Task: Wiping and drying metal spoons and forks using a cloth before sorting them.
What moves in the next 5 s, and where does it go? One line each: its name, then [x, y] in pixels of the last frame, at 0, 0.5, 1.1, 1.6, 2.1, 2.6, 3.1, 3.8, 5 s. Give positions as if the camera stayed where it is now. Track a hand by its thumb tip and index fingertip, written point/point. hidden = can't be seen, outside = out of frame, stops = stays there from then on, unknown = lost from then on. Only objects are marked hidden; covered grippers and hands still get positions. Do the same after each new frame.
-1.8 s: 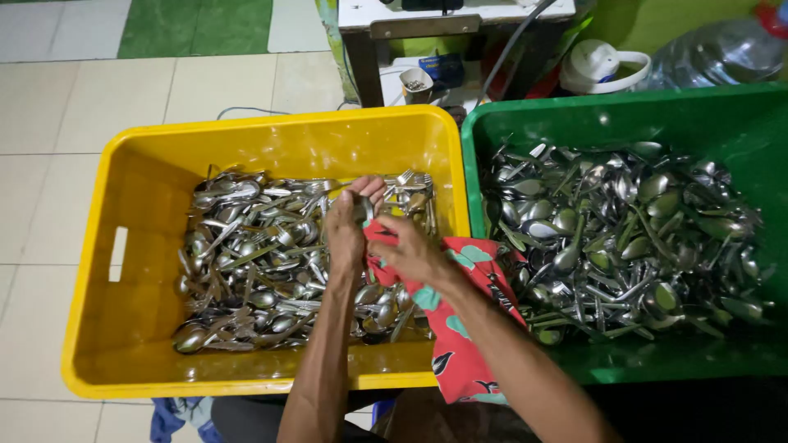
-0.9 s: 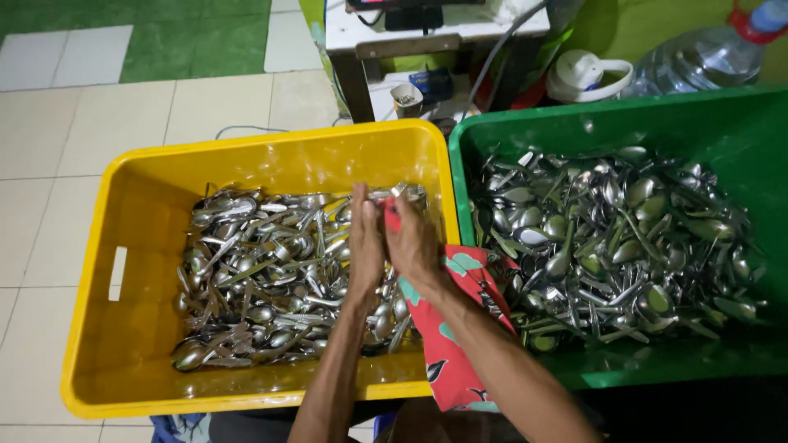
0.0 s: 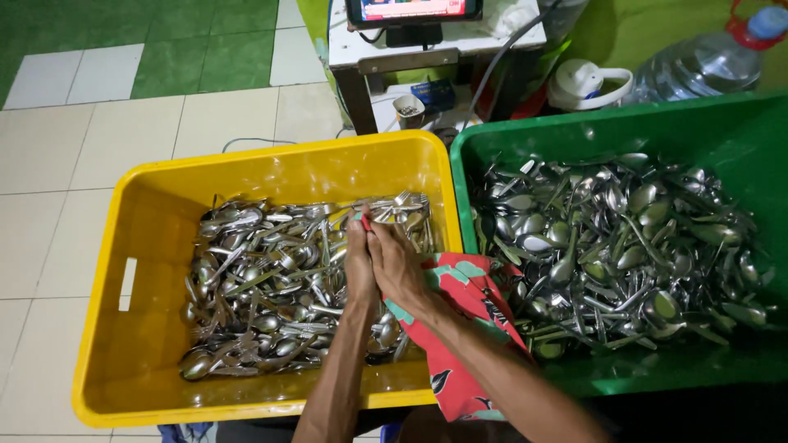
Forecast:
red floral cloth: [461, 322] [455, 317] [449, 318] [444, 303] [443, 312] [446, 315] [448, 320] [458, 331] [454, 338]
first bunch of metal spoons: [362, 224] [324, 246] [377, 199] [420, 167] [388, 196] [377, 198] [329, 237] [333, 244] hidden
left hand: [363, 214]/[360, 204] [283, 228]/[305, 221] [347, 211]/[380, 206] [386, 265]/[397, 246] [387, 281]/[392, 312] [388, 258]/[406, 297] [290, 208]/[316, 189] [311, 231]/[328, 213] [242, 206]/[239, 203]
right hand: [365, 236]/[358, 225] [348, 301]/[339, 261] [381, 223]/[396, 216] [413, 199]/[444, 191] [402, 216]/[407, 194] [392, 232]/[402, 206] [385, 232]/[392, 226] [380, 268]/[364, 277] [375, 320]/[373, 300]

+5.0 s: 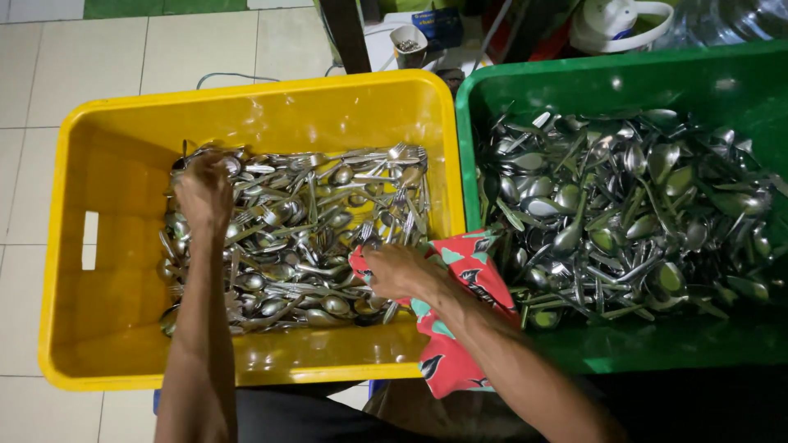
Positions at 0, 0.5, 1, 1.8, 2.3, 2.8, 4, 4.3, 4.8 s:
red floral cloth: [456, 305] [460, 310] [463, 316] [458, 306] [454, 313] [454, 303] [448, 279] [443, 284] [441, 290]
second bunch of metal spoons: hidden hidden [254, 170] [346, 200] [348, 184] [298, 167] [332, 192] [351, 209] [374, 179]
left hand: [227, 161]/[224, 158] [232, 177]/[226, 156] [279, 183]/[279, 168] [360, 213]/[338, 208] [351, 200]/[354, 182] [312, 167]/[308, 169] [315, 190]/[319, 197] [337, 196]/[342, 202] [373, 186]/[376, 197]
right hand: [374, 286]/[372, 264] [377, 284]/[372, 261] [376, 283]/[374, 263] [373, 280]/[368, 256] [371, 294]/[370, 278] [346, 262]/[359, 247] [396, 165]/[402, 161] [396, 179]/[394, 174] [383, 183]/[380, 182]

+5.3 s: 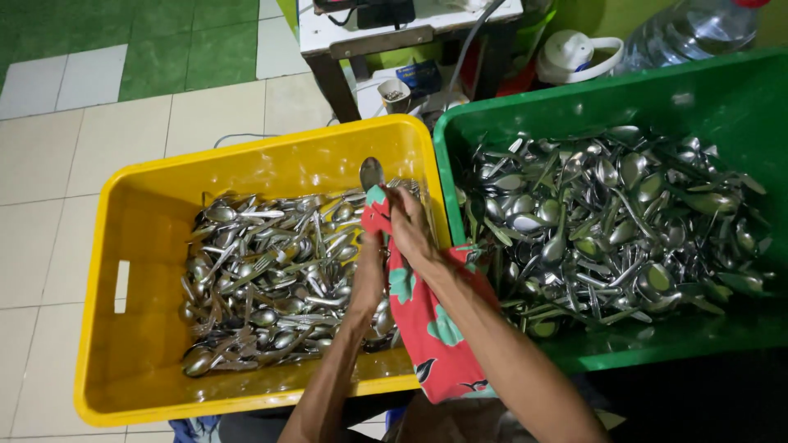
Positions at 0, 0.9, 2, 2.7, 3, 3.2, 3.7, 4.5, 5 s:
red floral cloth: [431, 305] [433, 315] [430, 308] [431, 309] [432, 309] [435, 309] [433, 313] [432, 316] [436, 321]
second bunch of metal spoons: [373, 194] [321, 240] [333, 239] [344, 227] [391, 237] [376, 228] [383, 226] [369, 221] [319, 216]
left hand: [374, 222]/[383, 228] [305, 210]/[329, 205] [306, 214]/[332, 211] [314, 212]/[350, 237] [386, 217]/[401, 231] [357, 217]/[355, 192] [382, 227]/[386, 227] [367, 226]/[374, 210] [308, 214]/[317, 191]
right hand: [389, 199]/[375, 201] [361, 212]/[376, 207] [391, 220]/[382, 208] [377, 202]/[397, 198] [392, 197]/[411, 192] [380, 205]/[394, 207] [392, 206]/[388, 214] [387, 211]/[376, 216] [358, 264]/[350, 273]

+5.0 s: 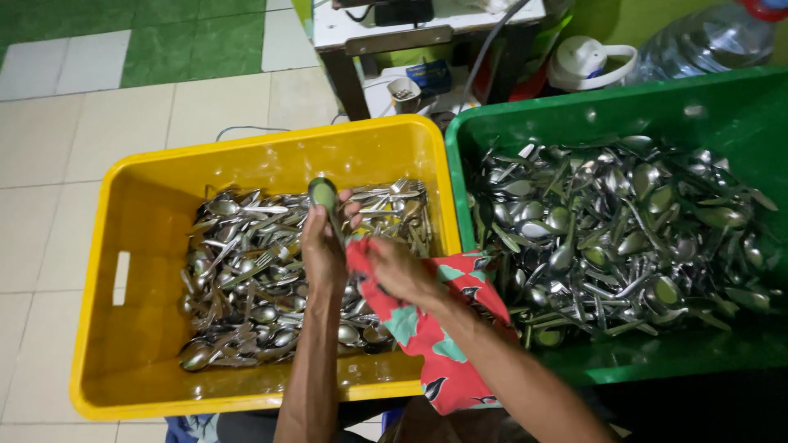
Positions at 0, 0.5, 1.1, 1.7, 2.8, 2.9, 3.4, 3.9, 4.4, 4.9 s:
second bunch of metal spoons: [330, 212] [383, 237] [335, 242] [375, 222] [358, 228] [307, 229] [580, 228] hidden hidden hidden
third bunch of metal spoons: hidden hidden hidden hidden hidden hidden hidden [200, 215] [267, 196] [254, 220]
left hand: [320, 210]/[329, 187] [360, 213]/[376, 202] [302, 210]/[327, 199] [364, 221]/[384, 211] [334, 209]/[367, 208] [302, 221]/[305, 216] [355, 162]/[379, 145] [216, 215]/[214, 213] [281, 208]/[281, 202] [260, 221]/[267, 232]
right hand: [367, 262]/[358, 271] [382, 215]/[388, 208] [372, 231]/[376, 241] [389, 208]/[389, 208] [363, 257]/[355, 242] [358, 273]/[357, 275] [364, 262]/[363, 243] [368, 265]/[373, 249] [372, 254]/[377, 246] [378, 239]/[377, 225]

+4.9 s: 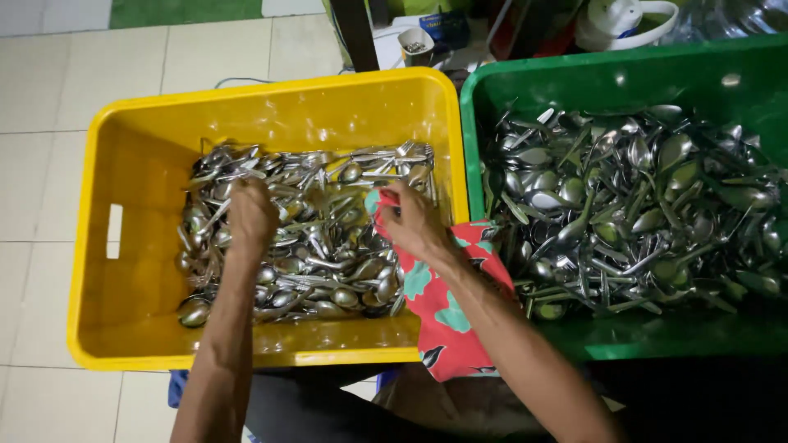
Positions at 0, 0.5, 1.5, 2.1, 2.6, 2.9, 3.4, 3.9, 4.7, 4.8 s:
red floral cloth: [443, 290] [437, 287] [450, 278] [454, 285] [450, 275] [448, 276] [451, 296] [460, 296] [450, 290] [447, 297]
third bunch of metal spoons: [252, 190] [330, 192] [373, 201] [371, 202] [385, 197] [395, 190] [366, 228] [348, 205] [371, 221] [353, 194]
left hand: [258, 191]/[267, 203] [328, 230]/[337, 230] [358, 226]/[380, 243] [355, 223]/[368, 234] [359, 234]/[365, 231] [379, 234]/[385, 210] [347, 176]/[372, 166] [332, 175]/[349, 157] [338, 167]/[368, 174] [319, 167]/[349, 175]
right hand: [383, 213]/[382, 198] [383, 189]/[388, 178] [407, 168]/[405, 148] [383, 185]/[366, 167] [409, 162]/[407, 152] [393, 183]/[403, 185] [378, 202]/[392, 223] [347, 232]/[342, 219] [367, 226]/[372, 225] [365, 234]/[373, 245]

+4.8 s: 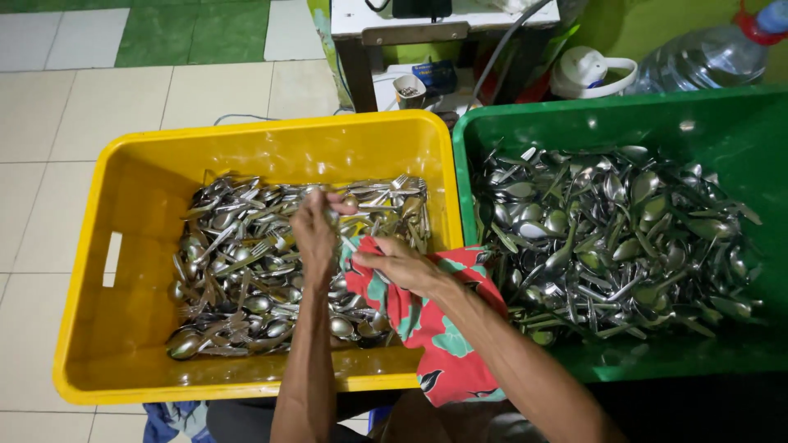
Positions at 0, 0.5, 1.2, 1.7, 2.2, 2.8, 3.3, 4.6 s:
red floral cloth: [436, 315] [441, 317] [440, 306] [437, 297] [441, 314] [451, 315] [441, 321] [436, 320]
third bunch of metal spoons: [347, 214] [340, 203] [369, 227] [370, 226] [364, 255] [338, 228] [330, 236] hidden
left hand: [316, 188]/[344, 196] [345, 207]/[363, 199] [353, 245]/[370, 238] [357, 255]/[366, 240] [351, 201]/[366, 192] [313, 208]/[335, 192] [291, 207]/[316, 209] [286, 202]/[285, 195]
right hand: [358, 253]/[365, 264] [351, 236]/[377, 256] [397, 200]/[392, 187] [386, 201]/[383, 187] [362, 253]/[371, 261] [350, 265]/[341, 250] [349, 271]/[349, 268] [360, 314]/[356, 297]

